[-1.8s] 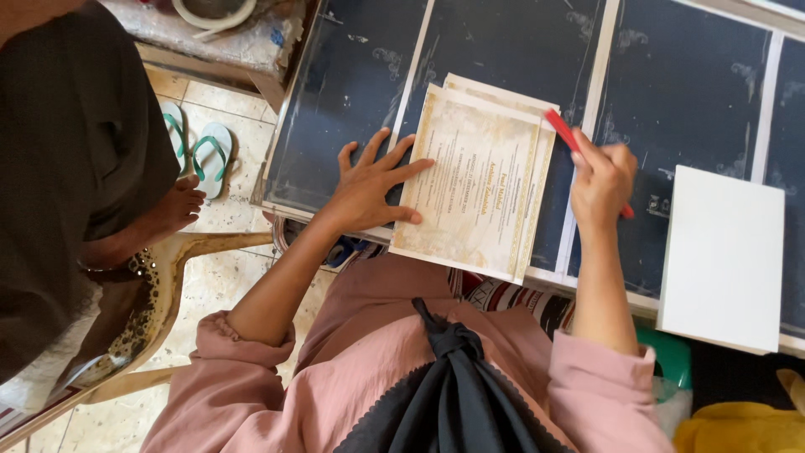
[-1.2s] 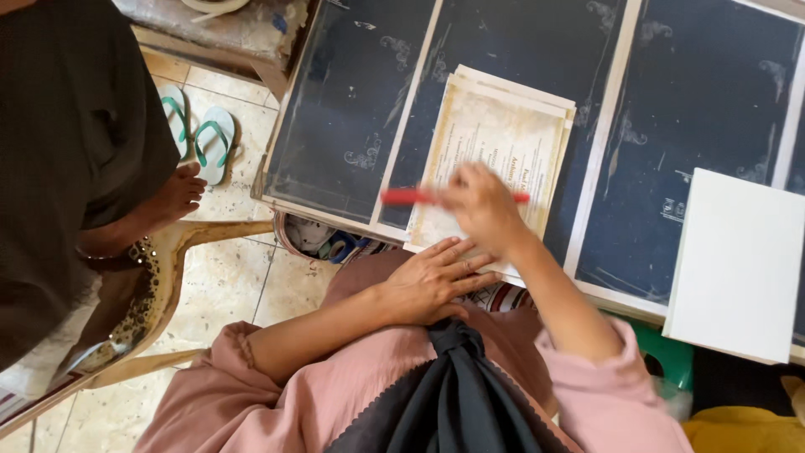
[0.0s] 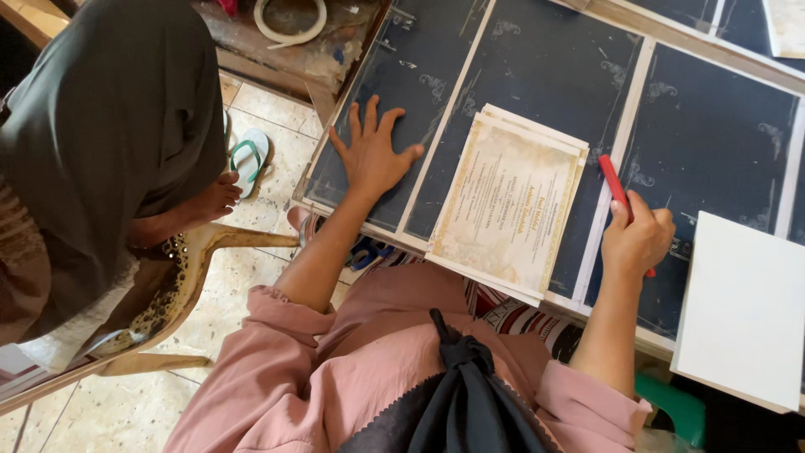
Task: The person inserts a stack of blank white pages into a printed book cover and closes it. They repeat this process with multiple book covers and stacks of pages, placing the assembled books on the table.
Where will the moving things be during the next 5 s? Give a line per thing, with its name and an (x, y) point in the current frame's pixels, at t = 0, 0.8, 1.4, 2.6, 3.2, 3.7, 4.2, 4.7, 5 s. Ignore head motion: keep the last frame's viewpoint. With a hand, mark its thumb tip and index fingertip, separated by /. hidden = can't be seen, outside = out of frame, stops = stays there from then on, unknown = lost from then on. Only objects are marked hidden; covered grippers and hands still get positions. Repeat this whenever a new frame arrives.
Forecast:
red stick-shaped creasing tool: (625, 214) (617, 208) (702, 98) (557, 274) (541, 224) (559, 246) (591, 265) (735, 385) (797, 406)
cream and gold printed cover: hidden (781, 34) (781, 34) (506, 154) (527, 173) (543, 212) (551, 225) stops
blank white insert: (745, 310) (745, 310) (745, 310) (745, 310) (745, 310) (745, 310) (745, 310) (733, 347) outside
left hand: (421, 147)/(405, 115) (419, 141)/(402, 113) (428, 132)/(416, 104) (422, 170)/(436, 163) (509, 246)/(504, 235) (488, 253)/(488, 251) (500, 265)/(500, 258) (425, 224)/(415, 232) (427, 207)/(421, 201)
right hand: (619, 205)/(633, 191) (595, 200)/(625, 200) (698, 101)/(712, 85) (523, 265)/(512, 250) (510, 229)/(509, 237) (526, 263)/(522, 259) (555, 277)/(553, 269) (675, 397)/(741, 385) (794, 414)/(794, 418)

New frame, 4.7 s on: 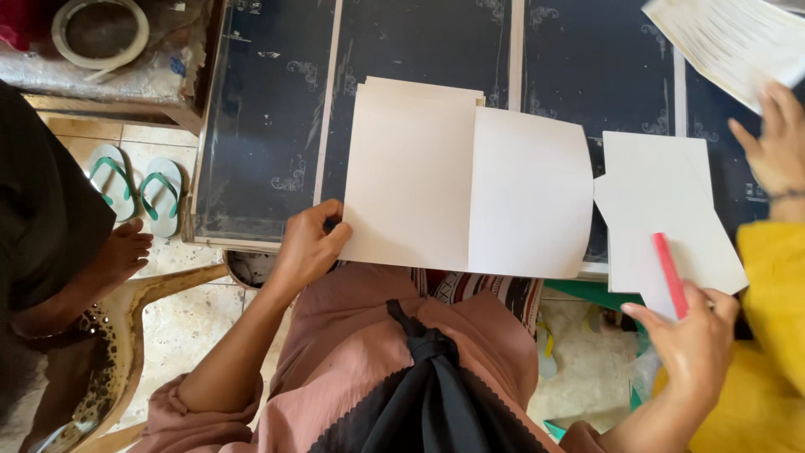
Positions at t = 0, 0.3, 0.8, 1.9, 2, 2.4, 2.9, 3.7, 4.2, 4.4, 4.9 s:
red stick-shaped creasing tool: (675, 287) (727, 295) (567, 253) (620, 229) (624, 229) (557, 296) (445, 288) (482, 191) (556, 39) (540, 60) (455, 252)
cream and gold printed cover: (470, 189) (469, 184) (469, 184) (469, 184) (469, 184) (473, 189) (409, 181) (386, 173) stops
cream and gold printed cover: hidden hidden hidden hidden (556, 24) (556, 24) (556, 24) (556, 24) outside outside (401, 165)
blank white insert: (669, 249) (738, 187) (497, 153) (422, 173) (422, 173) (423, 176) hidden hidden hidden hidden hidden
left hand: (342, 226)/(333, 239) (333, 212)/(327, 206) (378, 218)/(369, 175) (424, 227)/(429, 191) (432, 231)/(436, 196) (435, 235)/(441, 199) (370, 196)/(347, 120) (375, 230)/(379, 170) (377, 228)/(377, 179) (370, 217)/(373, 177) (364, 201)/(373, 182)
right hand: (627, 313)/(681, 285) (726, 303)/(726, 307) (518, 243)/(528, 257) (602, 238)/(599, 237) (605, 237)/(597, 238) (525, 299)/(517, 279) (429, 298)/(436, 258) (478, 188)/(464, 174) (556, 40)/(567, 35) (541, 60)/(551, 56) (429, 262)/(428, 248)

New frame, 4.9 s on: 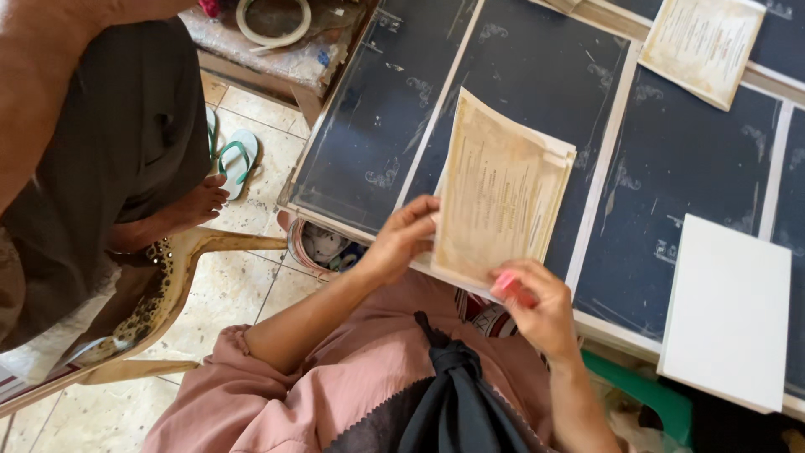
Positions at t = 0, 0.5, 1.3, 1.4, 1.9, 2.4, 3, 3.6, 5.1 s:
red stick-shaped creasing tool: (513, 288) (546, 273) (595, 278) (580, 277) (752, 352) (721, 343) (593, 296) (546, 284) (501, 318)
cream and gold printed cover: (501, 195) (528, 221) (559, 244) (544, 244) (560, 237) (477, 197) stops
blank white insert: (729, 310) (729, 310) (729, 310) (729, 310) (724, 306) (743, 298) (540, 203) (497, 210) hidden
left hand: (443, 218)/(453, 204) (502, 287)/(495, 280) (498, 280)/(495, 279) (495, 279)/(489, 273) (438, 232)/(431, 235) (425, 215)/(426, 195) (439, 227)/(451, 198) (426, 225)/(443, 199) (443, 258)/(458, 204)
right hand: (486, 291)/(489, 278) (510, 288)/(499, 289) (550, 285)/(548, 282) (537, 287)/(537, 284) (705, 354)/(719, 357) (702, 351)/(716, 367) (559, 288)/(566, 291) (531, 272)/(553, 263) (480, 318)/(495, 291)

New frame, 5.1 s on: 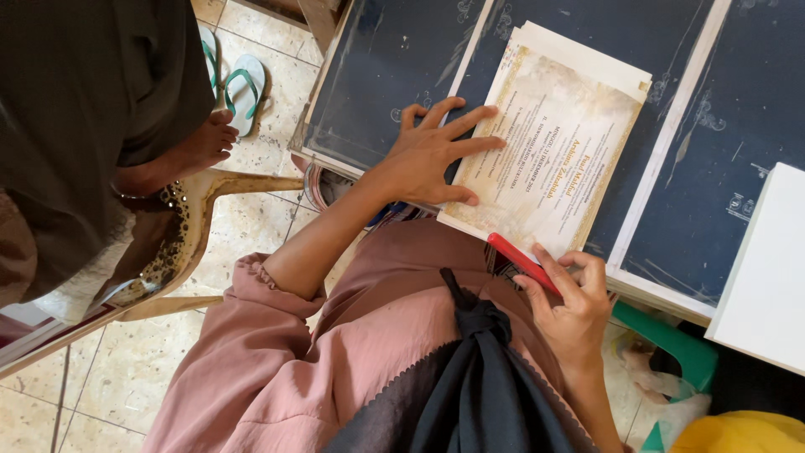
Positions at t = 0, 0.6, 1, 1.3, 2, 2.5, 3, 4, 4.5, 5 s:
red stick-shaped creasing tool: (543, 277) (588, 222) (692, 103) (758, 8) (635, 109) (591, 229) (595, 230) (765, 309) outside (616, 232)
cream and gold printed cover: hidden hidden hidden outside outside (560, 142) (586, 152) (674, 181) stops
blank white insert: (767, 271) (767, 271) (767, 271) (767, 271) (767, 271) (767, 271) (767, 271) outside outside (574, 137)
left hand: (480, 208)/(501, 144) (482, 208)/(505, 144) (485, 202)/(510, 143) (490, 172)/(507, 98) (468, 109)/(482, 86) (524, 232)/(520, 218) (517, 231)/(513, 219) (448, 164)/(446, 155) (548, 221)/(571, 173) (478, 172)/(494, 130)
right hand: (518, 276)/(539, 247) (578, 211)/(572, 195) (694, 92)/(694, 68) (753, 9)/outside (641, 106)/(638, 105) (544, 237)/(529, 234) (538, 237)/(536, 226) (744, 296)/(756, 325) outside (592, 226)/(612, 224)

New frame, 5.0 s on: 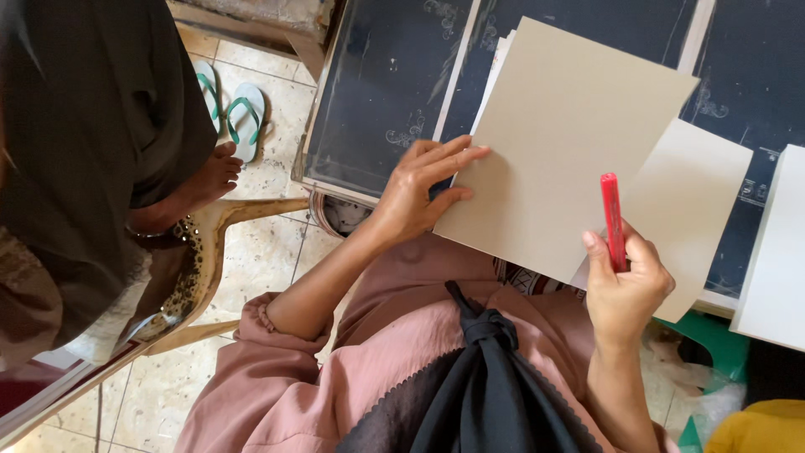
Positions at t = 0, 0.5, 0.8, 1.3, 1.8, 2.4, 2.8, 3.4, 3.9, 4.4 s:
red stick-shaped creasing tool: (615, 237) (607, 238) (600, 330) (635, 326) (560, 281) (635, 171) (771, 58) (694, 171) (751, 269) (590, 209)
cream and gold printed cover: (679, 208) (679, 208) (679, 208) (650, 185) (549, 159) stops
cream and gold printed cover: hidden hidden hidden hidden (802, 33) (802, 33) outside (585, 114) (677, 117) (655, 123)
blank white insert: (560, 151) (549, 162) (547, 161) (554, 157) hidden hidden hidden hidden hidden hidden
left hand: (471, 190)/(481, 150) (469, 200)/(484, 151) (531, 228)/(564, 178) (547, 223)/(570, 176) (480, 217)/(500, 150) (482, 222)/(498, 152) (484, 218)/(502, 153) (423, 119)/(460, 100) (462, 152)/(488, 128) (469, 172)/(478, 138)
right hand: (591, 232)/(611, 228) (578, 221)/(606, 211) (556, 323)/(545, 322) (587, 311)/(594, 294) (549, 290)/(552, 255) (617, 159)/(619, 139) (730, 40)/(801, 35) (673, 159)/(660, 106) (733, 262)/(745, 273) (576, 199)/(591, 182)

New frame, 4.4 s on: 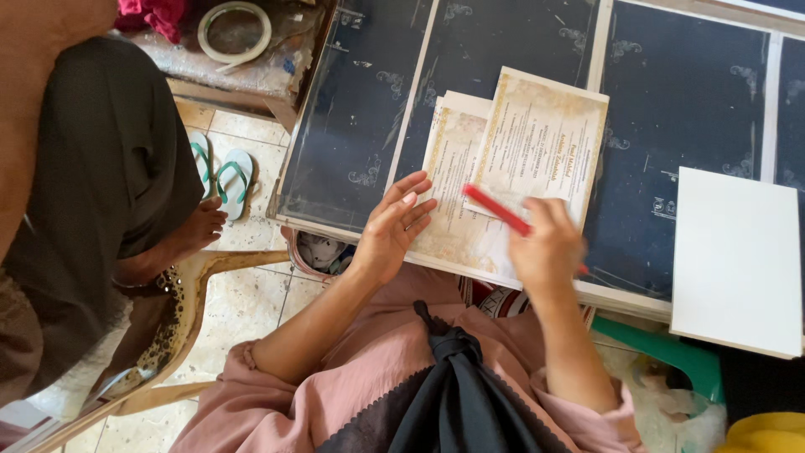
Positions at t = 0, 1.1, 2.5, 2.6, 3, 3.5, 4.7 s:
red stick-shaped creasing tool: (525, 229) (542, 244) (777, 291) (785, 356) (564, 224) (531, 227) (524, 302)
cream and gold printed cover: (538, 148) (513, 181) (521, 200) stops
blank white insert: (737, 262) (737, 262) (786, 201) (735, 188) (496, 159) (486, 172) (474, 178)
left hand: (411, 199)/(421, 174) (483, 237)/(479, 223) (398, 201)/(395, 177) (419, 210)/(416, 181) (412, 207)/(409, 171) (415, 219)/(417, 188) (410, 181)/(420, 157)
right hand: (513, 222)/(522, 206) (479, 254)/(495, 260) (745, 282)/(755, 293) (770, 291)/(782, 307) (533, 224)/(548, 231) (509, 231)/(530, 215) (504, 296)/(510, 278)

